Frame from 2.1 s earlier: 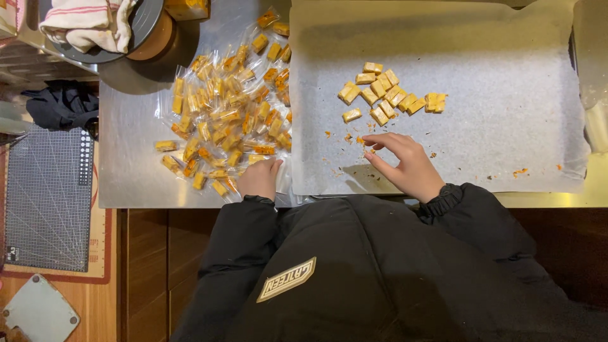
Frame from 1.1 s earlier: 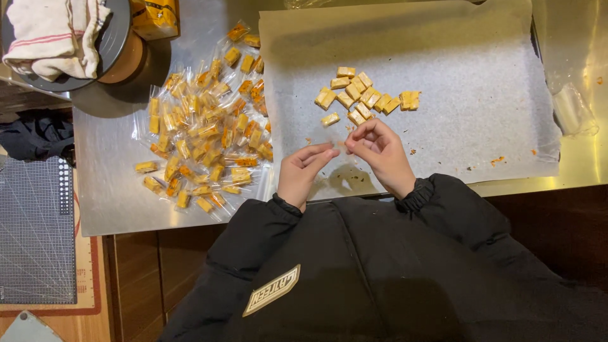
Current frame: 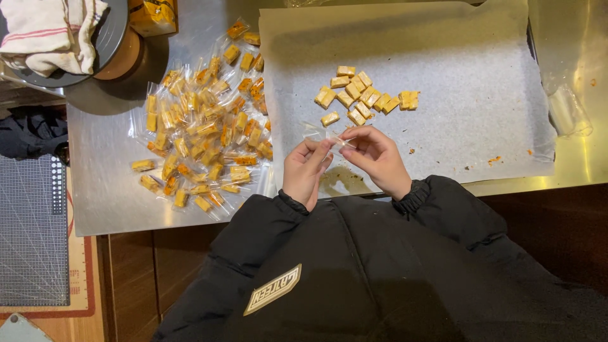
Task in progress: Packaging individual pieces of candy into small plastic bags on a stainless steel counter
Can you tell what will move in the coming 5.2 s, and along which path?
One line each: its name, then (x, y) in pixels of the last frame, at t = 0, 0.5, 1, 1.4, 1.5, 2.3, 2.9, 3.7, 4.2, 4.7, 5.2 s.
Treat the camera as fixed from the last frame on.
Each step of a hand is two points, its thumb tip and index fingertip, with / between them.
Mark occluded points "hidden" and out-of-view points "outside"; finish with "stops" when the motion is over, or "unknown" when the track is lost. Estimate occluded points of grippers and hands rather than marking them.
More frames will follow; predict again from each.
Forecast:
small clear plastic bag: (321, 136) (332, 144) (318, 145) (306, 138) (305, 139) (308, 138) (310, 138) (309, 140) (311, 142) (327, 146) (333, 153)
yellow candy piece: (356, 118) (356, 118) (356, 118) (345, 126) (345, 127) (335, 153) (339, 150) (341, 145) (341, 140) (339, 150) (330, 151)
left hand: (329, 141)/(326, 153) (353, 159)/(341, 143) (323, 142)/(324, 138) (296, 134)/(313, 133) (291, 133)/(313, 132) (300, 129)/(289, 113) (293, 131)/(293, 121) (321, 139)/(297, 124) (341, 150)/(295, 110) (325, 138)/(328, 136) (347, 151)/(347, 143)
right hand: (342, 153)/(343, 135) (339, 148)/(334, 130) (337, 152)/(336, 135) (351, 137)/(349, 127) (352, 137)/(347, 128) (342, 160)/(343, 148) (347, 153)/(344, 145) (350, 148)/(348, 135) (351, 147)/(354, 126) (347, 156)/(351, 132) (346, 160)/(341, 144)

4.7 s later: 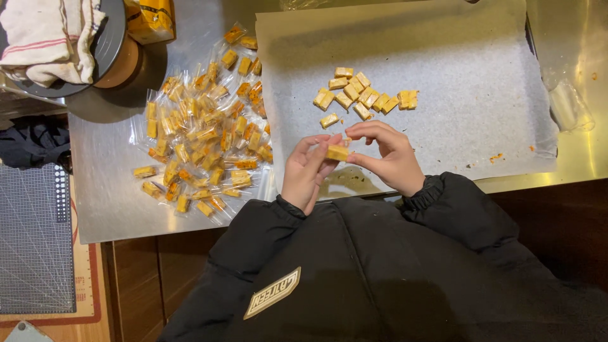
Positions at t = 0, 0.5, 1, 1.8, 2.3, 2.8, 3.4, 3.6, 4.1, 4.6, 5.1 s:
small clear plastic bag: (325, 149) (331, 156) (268, 118) hidden hidden hidden hidden hidden hidden hidden hidden
yellow candy piece: (337, 153) (328, 154) (269, 118) hidden hidden hidden hidden hidden hidden hidden hidden
small clear plastic bag: hidden hidden hidden hidden (252, 144) (310, 118) (333, 144) (329, 156) (312, 140) (312, 134) (313, 139)
yellow candy piece: (362, 111) (362, 111) (362, 111) (362, 111) (362, 111) (362, 111) (362, 111) (362, 111) (360, 107) (357, 120) (348, 139)
left hand: (323, 142)/(326, 139) (345, 154)/(345, 146) (288, 122)/(272, 117) (271, 187)/(258, 181) (259, 148)/(258, 141) (317, 130)/(314, 126) (364, 159)/(359, 145) (360, 165)/(353, 153) (321, 140)/(324, 130) (305, 135)/(319, 122) (312, 137)/(321, 126)
right hand: (345, 159)/(348, 135) (344, 163)/(338, 148) (348, 148)/(343, 128) (354, 150)/(349, 132) (351, 148)/(344, 134) (334, 156)/(330, 129) (342, 136)/(322, 127) (336, 149)/(315, 135) (359, 124)/(366, 111) (364, 125)/(364, 112) (357, 145)/(357, 131)

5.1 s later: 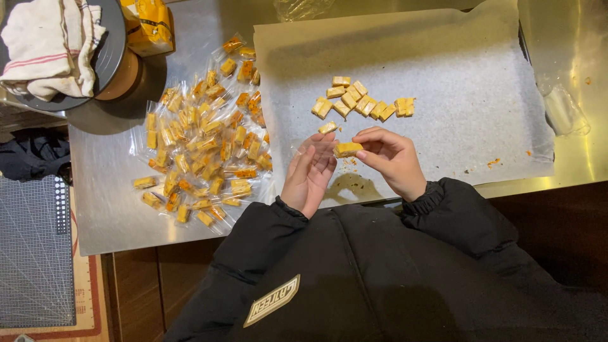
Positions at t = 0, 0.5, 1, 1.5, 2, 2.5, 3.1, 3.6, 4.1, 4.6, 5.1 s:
small clear plastic bag: (313, 149) (312, 153) (316, 151) (330, 152) (246, 114) hidden hidden hidden hidden hidden hidden
yellow candy piece: (348, 149) (343, 151) (335, 155) (329, 152) (247, 116) hidden hidden hidden hidden hidden hidden
small clear plastic bag: hidden hidden hidden hidden hidden hidden hidden hidden (338, 165) (319, 136) (321, 137)
left hand: (312, 147)/(321, 136) (318, 151)/(325, 137) (321, 153)/(312, 131) (346, 162)/(339, 139) (258, 124)/(243, 112) (273, 191)/(261, 185) (260, 187)/(257, 190) (266, 174)/(253, 191) (346, 171)/(344, 168) (313, 142)/(312, 140) (320, 144)/(318, 141)
right hand: (357, 154)/(357, 141) (353, 157)/(352, 144) (351, 159)/(348, 146) (342, 155)/(341, 138) (363, 152)/(359, 134) (364, 152)/(354, 139) (358, 151)/(355, 150) (348, 159)/(343, 146) (341, 149)/(339, 139) (326, 173)/(324, 149) (335, 162)/(323, 155)

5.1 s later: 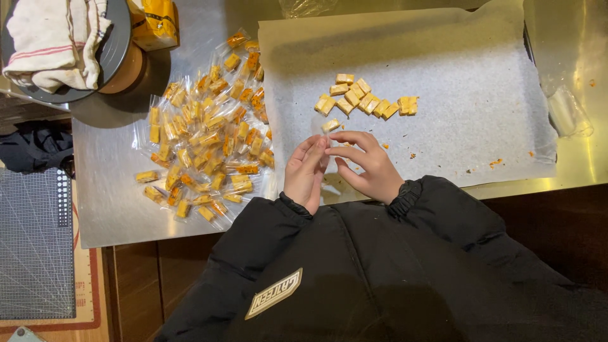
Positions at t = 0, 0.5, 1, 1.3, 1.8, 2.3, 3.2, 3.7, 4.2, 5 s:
small clear plastic bag: (324, 133) (326, 139) (328, 149) (331, 153) (331, 160) (334, 156) (335, 156) (321, 153) (319, 154) (311, 149)
left hand: (323, 140)/(320, 138) (331, 145)/(327, 145) (346, 157)/(331, 140) (339, 155)/(337, 149) (348, 170)/(345, 150) (348, 163)/(345, 159) (343, 162)/(339, 151) (328, 154)/(322, 155) (328, 156)/(327, 147) (294, 145)/(307, 142)
right hand: (337, 158)/(326, 151) (338, 155)/(333, 151) (341, 145)/(343, 146) (329, 159)/(336, 154) (335, 161)/(317, 138) (329, 163)/(328, 149) (337, 152)/(337, 147) (331, 158)/(330, 147) (328, 157)/(327, 146) (333, 134)/(340, 118)

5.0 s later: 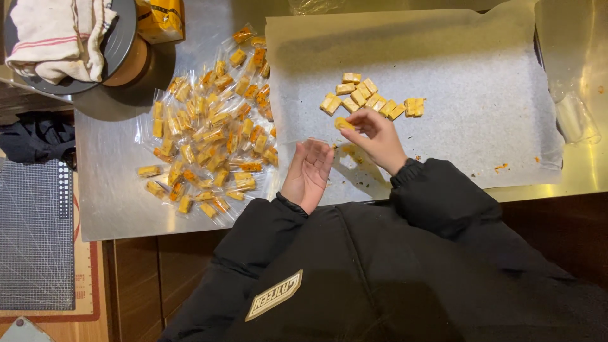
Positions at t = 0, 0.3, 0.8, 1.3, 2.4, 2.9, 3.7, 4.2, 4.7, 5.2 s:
small clear plastic bag: (317, 148) (318, 147) (313, 146) (318, 149) (332, 158) hidden hidden hidden hidden hidden
yellow candy piece: (344, 124) (348, 152) (346, 150) (346, 151) (332, 158) hidden hidden hidden hidden hidden
small clear plastic bag: hidden hidden hidden hidden hidden hidden (295, 163) (344, 152) (348, 151) (347, 160)
left hand: (300, 144)/(313, 141) (303, 144)/(317, 137) (306, 146)/(316, 138) (326, 151)/(326, 140) (356, 171)/(343, 141) (264, 106)/(213, 73) (289, 165)/(291, 158) (338, 159)/(334, 144) (353, 162)/(348, 163) (350, 163)/(342, 169)
right hand: (340, 134)/(347, 118) (353, 156)/(351, 145) (348, 154)/(346, 143) (347, 156)/(347, 148) (342, 163)/(339, 148) (342, 157)/(337, 143) (349, 161)/(343, 149) (356, 147)/(359, 141) (357, 151)/(356, 128) (358, 159)/(359, 154)

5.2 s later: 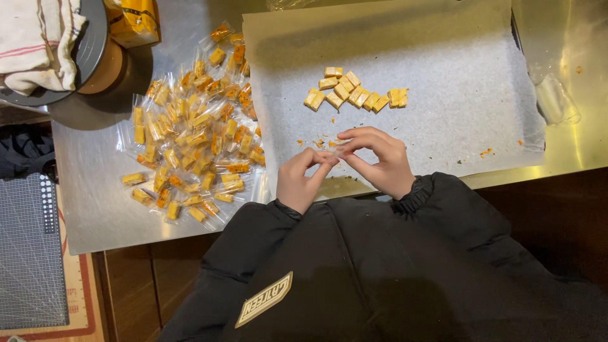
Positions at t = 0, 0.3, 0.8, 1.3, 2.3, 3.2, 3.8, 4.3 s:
yellow candy piece: (380, 104) (380, 104) (380, 104) (380, 104) (380, 104) (380, 104) (376, 111) (371, 136)
left hand: (334, 157)/(327, 164) (333, 165)/(334, 158) (336, 162)/(340, 155) (329, 162)/(334, 161) (339, 170)/(338, 155) (345, 179)/(343, 158) (338, 170)/(334, 152) (336, 170)/(333, 152)
right hand: (342, 153)/(342, 148) (339, 166)/(335, 167) (335, 171)/(330, 168) (333, 179)/(335, 176) (341, 171)/(333, 171) (341, 172)/(342, 170) (371, 121)/(376, 108) (376, 144)/(376, 133)

